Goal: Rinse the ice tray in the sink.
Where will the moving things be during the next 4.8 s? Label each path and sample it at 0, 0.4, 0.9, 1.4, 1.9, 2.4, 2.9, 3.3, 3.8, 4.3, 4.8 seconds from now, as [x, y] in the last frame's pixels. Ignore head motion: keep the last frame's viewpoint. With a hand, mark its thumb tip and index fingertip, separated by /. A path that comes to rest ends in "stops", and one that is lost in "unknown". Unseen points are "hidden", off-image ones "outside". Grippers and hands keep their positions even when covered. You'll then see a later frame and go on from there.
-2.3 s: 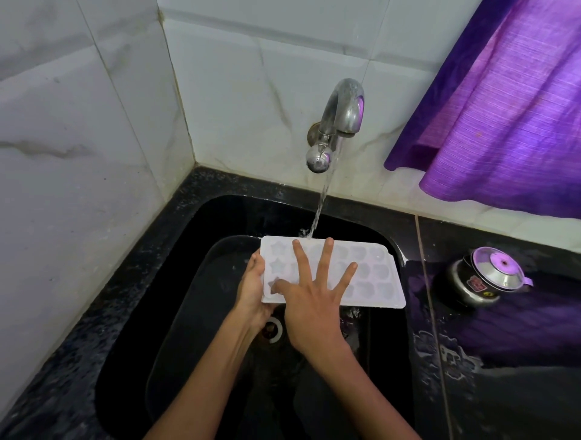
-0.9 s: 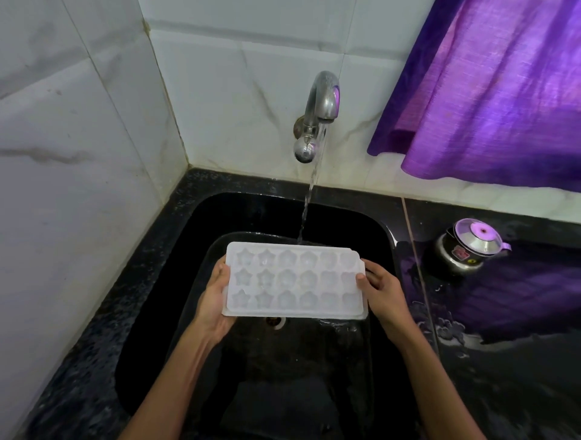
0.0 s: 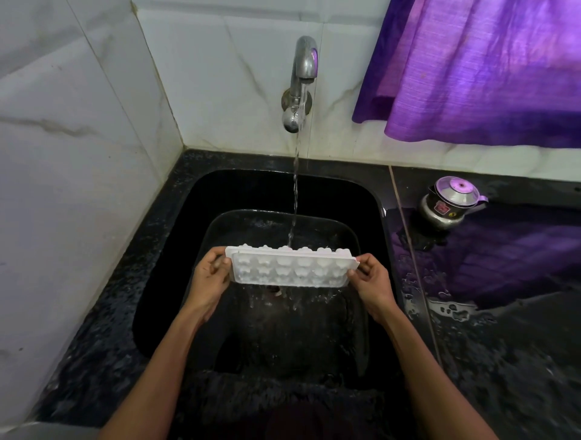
white plastic ice tray: [291, 267] [289, 249] [292, 246] [297, 268] [293, 266] [289, 262] [300, 258] [299, 259] [294, 257] [292, 257] [297, 261]
left hand: [228, 259]/[234, 254] [214, 252]/[223, 249] [199, 260]/[213, 260] [215, 269]/[222, 267] [219, 259]/[221, 249] [218, 239]/[229, 237] [234, 239]/[243, 239] [235, 237]/[243, 236] [228, 237]/[237, 234] stops
right hand: [347, 271]/[350, 264] [353, 258]/[360, 257] [368, 261]/[373, 261] [369, 275]/[372, 275] [363, 269]/[367, 259] [351, 255]/[348, 245] [320, 137]/[316, 150] [283, 105]/[281, 121] [292, 105]/[281, 121] [309, 141]/[302, 168] [360, 247]/[345, 255]

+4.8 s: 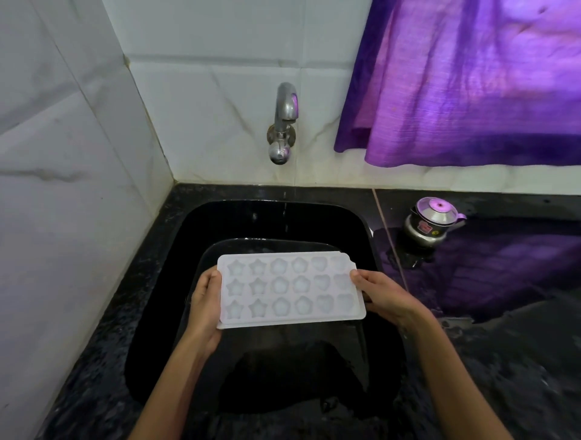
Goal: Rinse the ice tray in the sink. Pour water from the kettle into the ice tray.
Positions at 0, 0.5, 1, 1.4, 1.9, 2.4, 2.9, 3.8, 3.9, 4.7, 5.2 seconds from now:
white plastic ice tray: [290, 289] [313, 318] [348, 332] [455, 341] [510, 340] [509, 342] stops
small steel kettle with pink lid: [431, 221] [431, 221] [431, 221] [431, 221] [431, 221] [431, 221] [431, 221] [431, 220] [432, 219] [435, 218] [499, 225]
left hand: [218, 269]/[228, 265] [238, 286]/[247, 284] [280, 291]/[288, 295] [379, 307]/[388, 312] [429, 318]/[435, 314] [427, 323]/[426, 318] [413, 292]/[404, 286] [450, 223]/[405, 220] [449, 223]/[409, 217] [449, 226]/[424, 215] [526, 239]/[484, 219]
right hand: [350, 271]/[336, 279] [386, 301]/[366, 308] [432, 323]/[416, 323] [533, 332]/[519, 332] [571, 330]/[559, 329] [571, 331]/[556, 329] outside [465, 202]/[450, 212] [455, 206]/[447, 218] [451, 214]/[463, 223] [528, 220]/[536, 232]

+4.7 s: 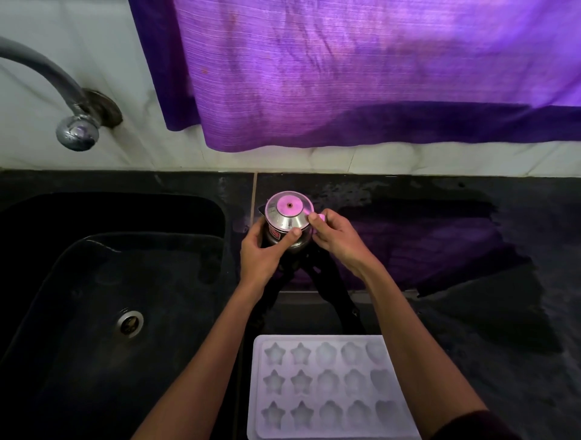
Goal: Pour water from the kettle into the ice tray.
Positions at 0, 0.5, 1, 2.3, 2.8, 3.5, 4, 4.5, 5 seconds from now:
small steel kettle with pink lid: [289, 220] [330, 242] [440, 343] [484, 375] [471, 363] stops
left hand: [299, 232]/[281, 214] [347, 267]/[318, 231] [446, 380]/[418, 322] [483, 429]/[475, 376] [467, 425]/[462, 373] [471, 427]/[445, 360] stops
right hand: [308, 215]/[319, 228] [363, 236]/[369, 253] [488, 335]/[487, 355] [550, 371]/[524, 361] [521, 342]/[511, 351] [512, 335]/[504, 343] [514, 336]/[507, 344] [518, 333]/[507, 340] [518, 332]/[509, 342]

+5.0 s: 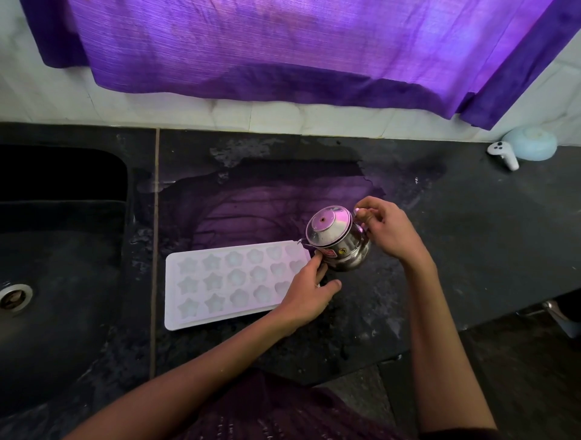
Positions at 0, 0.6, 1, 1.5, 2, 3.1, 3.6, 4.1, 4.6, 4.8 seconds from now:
small steel kettle with pink lid: [337, 238] [337, 240] [341, 254] [342, 257] [343, 257] [345, 254] [348, 267] [351, 284] [354, 281] [355, 279]
left hand: [337, 282]/[322, 248] [339, 283]/[327, 245] [347, 300]/[336, 261] [349, 304]/[333, 266] [349, 304]/[333, 266] [348, 301]/[333, 263] [350, 313]/[342, 277] [353, 331]/[340, 290] [352, 327]/[345, 291] [353, 326]/[345, 288]
right hand: [359, 210]/[353, 216] [363, 218]/[358, 223] [365, 230]/[361, 234] [362, 231]/[359, 238] [364, 230]/[361, 238] [367, 228]/[363, 235] [372, 244]/[368, 249] [373, 256]/[370, 263] [376, 252]/[372, 257] [376, 249]/[373, 256]

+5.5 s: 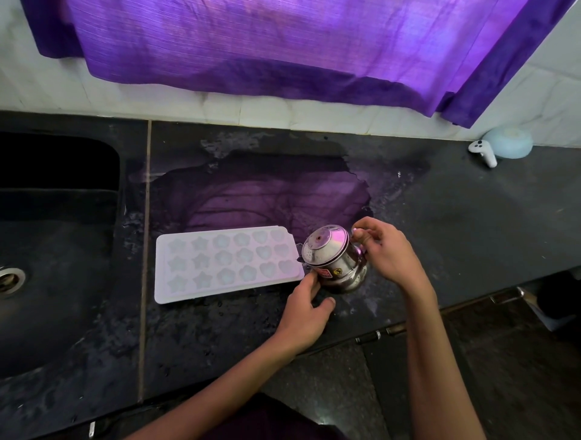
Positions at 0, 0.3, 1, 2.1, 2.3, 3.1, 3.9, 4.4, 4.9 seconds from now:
small steel kettle with pink lid: [333, 258] [334, 257] [331, 260] [321, 266] [313, 267] [315, 266] [314, 265] [314, 264] [312, 244]
left hand: [331, 299]/[323, 266] [329, 299]/[322, 266] [322, 302]/[317, 266] [311, 305]/[307, 268] [304, 306]/[302, 271] [307, 303]/[303, 268] [306, 303]/[304, 269] [304, 299]/[303, 266] [302, 281]/[298, 244]
right hand: [354, 228]/[350, 234] [354, 228]/[350, 234] [355, 232]/[351, 238] [344, 238]/[340, 245] [335, 237]/[331, 244] [339, 235]/[335, 243] [335, 232]/[332, 241] [336, 231]/[332, 239] [338, 214]/[333, 223]

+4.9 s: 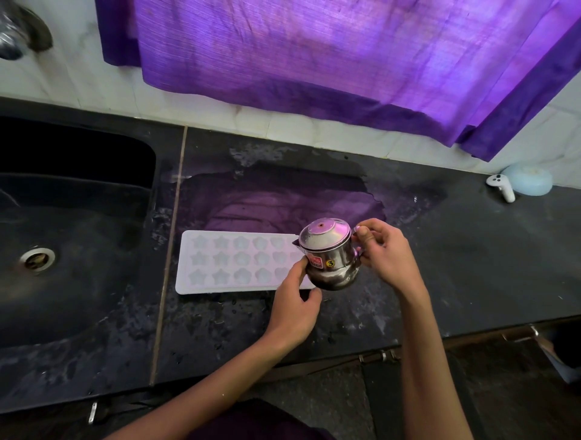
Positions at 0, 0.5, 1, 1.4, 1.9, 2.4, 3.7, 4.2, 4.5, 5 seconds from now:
small steel kettle with pink lid: [329, 253] [321, 240] [320, 238] [319, 237] [320, 236] [326, 246] [324, 256] [324, 247] [315, 237] [304, 233]
left hand: [316, 288]/[315, 252] [312, 273]/[310, 240] [313, 269]/[311, 241] [312, 270]/[310, 241] [311, 270]/[306, 240] [316, 279]/[312, 247] [317, 290]/[318, 259] [315, 284]/[305, 247] [307, 273]/[296, 238] [299, 269]/[294, 236]
right hand: [357, 227]/[351, 235] [345, 211]/[340, 220] [339, 206]/[336, 214] [338, 205]/[334, 214] [338, 206]/[335, 214] [349, 218]/[343, 223] [343, 222]/[339, 230] [349, 221]/[344, 228] [337, 207]/[333, 214] [321, 199]/[318, 207]

